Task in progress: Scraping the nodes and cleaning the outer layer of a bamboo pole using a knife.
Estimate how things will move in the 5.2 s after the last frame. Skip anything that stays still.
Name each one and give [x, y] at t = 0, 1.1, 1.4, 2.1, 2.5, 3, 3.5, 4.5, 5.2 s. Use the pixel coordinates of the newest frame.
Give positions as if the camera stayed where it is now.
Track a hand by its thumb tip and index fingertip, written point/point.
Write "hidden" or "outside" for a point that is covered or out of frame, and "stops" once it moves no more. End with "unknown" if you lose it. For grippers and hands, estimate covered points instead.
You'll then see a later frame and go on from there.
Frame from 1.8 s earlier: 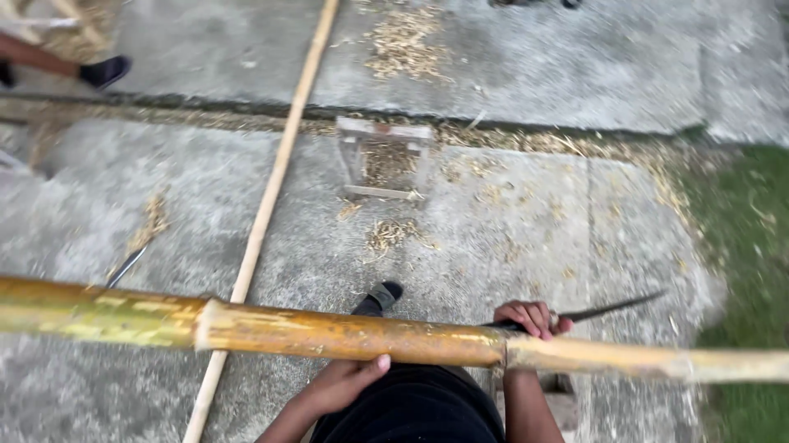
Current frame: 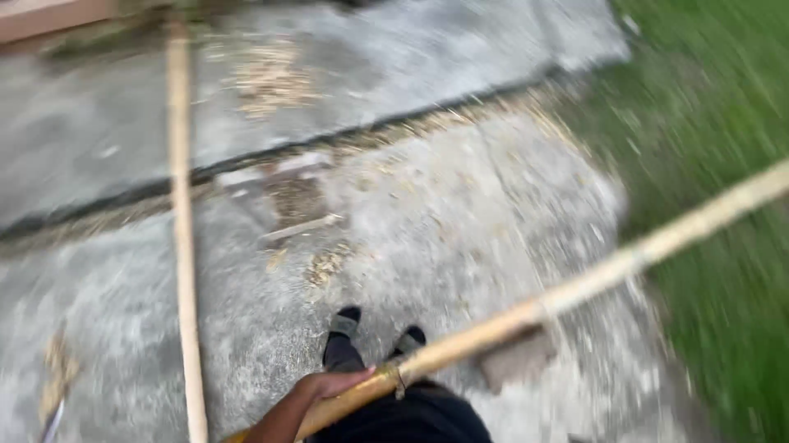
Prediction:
partly scraped yellow bamboo pole: [493, 330] [464, 295] stops
long dark knife: hidden [465, 352] [428, 364] [472, 344] [467, 351] [482, 342] [472, 345] [447, 362] [511, 329]
left hand: [371, 364]/[373, 377] [369, 324]/[349, 333] [375, 319]/[355, 350] [381, 338]/[360, 348] [378, 343]/[358, 352] [374, 344]/[355, 352] stops
right hand: [573, 413]/[572, 424] [469, 384]/[474, 390] [450, 380]/[454, 383] [477, 369]/[480, 373] [480, 369]/[483, 374] [486, 367]/[484, 381] [476, 359]/[476, 378] [463, 381]/[463, 391] [495, 367]/[496, 381]

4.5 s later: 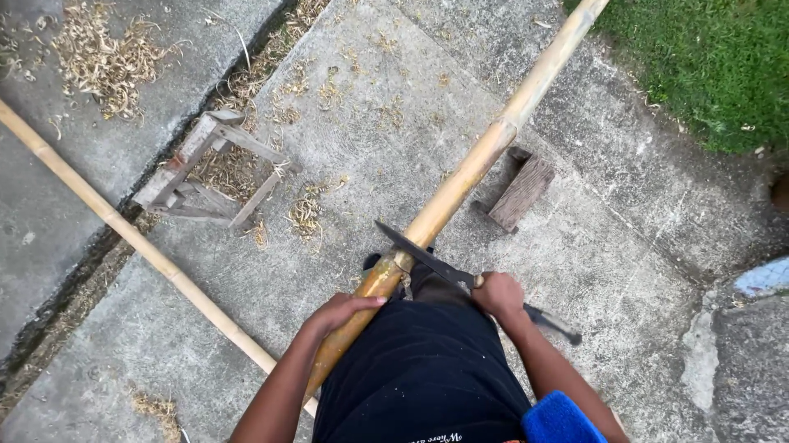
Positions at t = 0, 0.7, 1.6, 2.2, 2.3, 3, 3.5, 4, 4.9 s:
long dark knife: [454, 273] [497, 213] [455, 263] [484, 233] [455, 258] [473, 245] [517, 206] [525, 182] [489, 220]
left hand: [379, 303]/[366, 310] [377, 303]/[367, 310] [371, 311]/[362, 322] [368, 315]/[364, 326] [367, 315]/[362, 327] [366, 320]/[360, 331] [360, 324]/[355, 338] stops
right hand: [475, 282]/[479, 290] [498, 254]/[505, 265] [483, 263]/[486, 262] [491, 247]/[498, 258] [487, 256]/[494, 259] [507, 235]/[514, 241] [528, 222]/[534, 234] [533, 212]/[540, 220] [525, 220]/[529, 226]

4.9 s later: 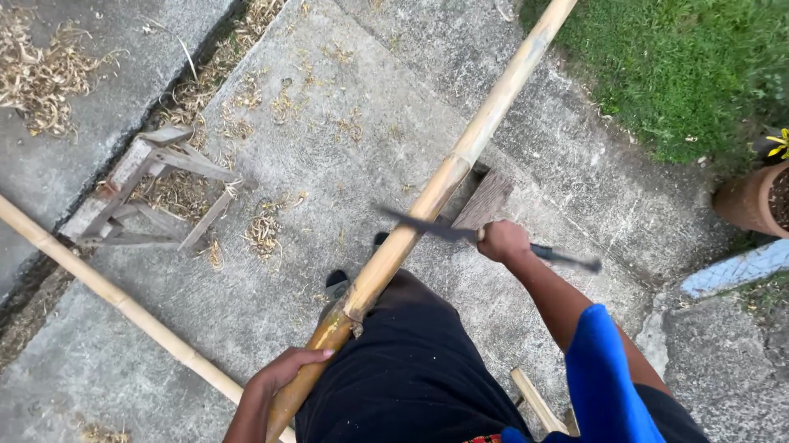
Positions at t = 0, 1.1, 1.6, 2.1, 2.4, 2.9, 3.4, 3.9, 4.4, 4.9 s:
partly scraped yellow bamboo pole: [408, 229] [361, 274] [365, 251] [371, 242] [360, 252] [364, 240] [350, 239] [354, 263] [362, 261] [365, 246]
long dark knife: [456, 234] [397, 326] [420, 281] [440, 252] [411, 281] [424, 252] [449, 239] [394, 302] [425, 287] [429, 265]
left hand: [328, 354]/[324, 365] [316, 363]/[309, 365] [312, 346]/[303, 347] [312, 331]/[311, 336] [306, 328]/[307, 345] [295, 332]/[303, 357] [256, 323]/[286, 369] [278, 356]/[320, 366] [294, 346]/[327, 357] [303, 294]/[349, 301]
right hand: [491, 234]/[496, 240] [422, 330]/[428, 328] [434, 305]/[441, 313] [441, 286]/[449, 295] [428, 300]/[433, 296] [431, 270]/[437, 276] [455, 277]/[459, 284] [403, 319]/[417, 324] [449, 290]/[455, 302] [428, 302]/[436, 309]

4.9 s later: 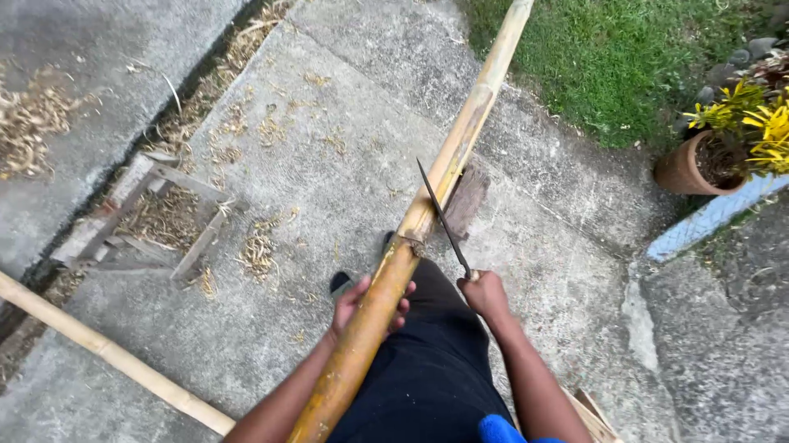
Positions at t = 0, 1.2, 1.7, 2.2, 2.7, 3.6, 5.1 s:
partly scraped yellow bamboo pole: [417, 224] [422, 228] [418, 237] [418, 237] [417, 243] [421, 244] [435, 215]
long dark knife: [457, 251] [454, 265] [489, 228] [463, 281] [462, 283] [485, 256] [502, 189]
left hand: [364, 276]/[406, 278] [368, 297]/[411, 302] [368, 306]/[407, 310] [367, 308]/[407, 311] [367, 312]/[405, 315] [366, 323]/[394, 339] [367, 326]/[398, 339]
right hand: [463, 284]/[469, 291] [479, 263]/[486, 269] [500, 259]/[506, 270] [496, 281]/[502, 291] [495, 286]/[499, 291] [508, 267]/[510, 272] [507, 224]/[513, 231]

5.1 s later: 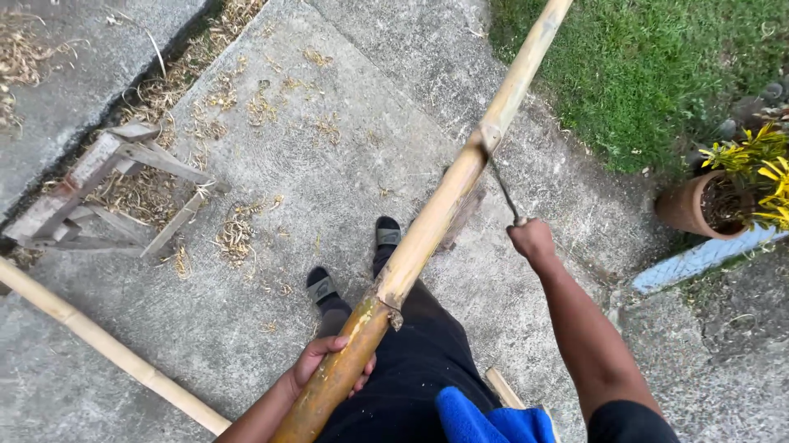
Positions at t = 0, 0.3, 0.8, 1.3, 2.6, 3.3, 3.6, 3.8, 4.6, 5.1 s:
partly scraped yellow bamboo pole: [429, 225] [427, 223] [433, 210] [428, 216] [416, 210] [402, 223] [399, 230] [391, 240] [381, 248] [389, 243]
long dark knife: [507, 197] [491, 203] [486, 202] [503, 179] [416, 265] [403, 288] [406, 279] [410, 275] [391, 290] [445, 237]
left hand: [342, 337]/[373, 352] [336, 332]/[371, 344] [330, 337]/[367, 343] [329, 338]/[365, 343] [321, 315]/[361, 325] [321, 308]/[371, 303] [323, 309]/[374, 302] [321, 309]/[376, 301] [310, 313]/[369, 302] [315, 318]/[369, 307]
right hand: [506, 235]/[511, 242] [498, 228]/[501, 238] [504, 215]/[510, 228] [508, 209]/[512, 216] [445, 255]/[445, 249] [438, 285]/[435, 284] [430, 294]/[430, 293] [430, 294]/[427, 294] [416, 298]/[412, 298] [451, 265]/[447, 276]

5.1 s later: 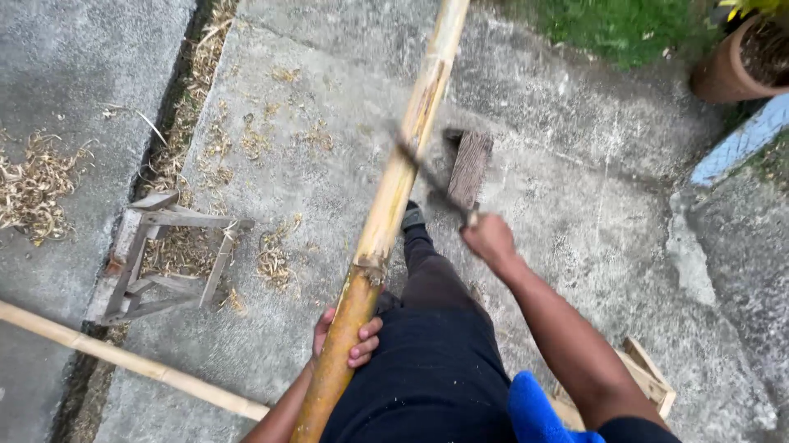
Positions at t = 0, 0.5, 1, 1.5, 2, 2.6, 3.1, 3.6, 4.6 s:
partly scraped yellow bamboo pole: [383, 221] [399, 195] [405, 189] [412, 179] [409, 183] [416, 179] [421, 176] [416, 183] [411, 179]
long dark knife: [451, 202] [441, 233] [483, 139] [444, 200] [479, 147] [481, 138] [475, 146] [492, 111] [479, 113]
left hand: [329, 310]/[382, 288] [337, 311]/[379, 303] [337, 311]/[381, 308] [339, 313]/[386, 306] [337, 312]/[380, 312] [341, 321]/[383, 319] [345, 320]/[385, 320] [343, 322]/[383, 323] [340, 314]/[380, 311]
right hand: [464, 228]/[464, 239] [473, 215]/[473, 216] [488, 177]/[494, 184] [465, 191]/[471, 196] [487, 170]/[491, 177] [491, 161]/[496, 167] [496, 155]/[502, 158] [503, 143]/[509, 152] [488, 151]/[492, 158]

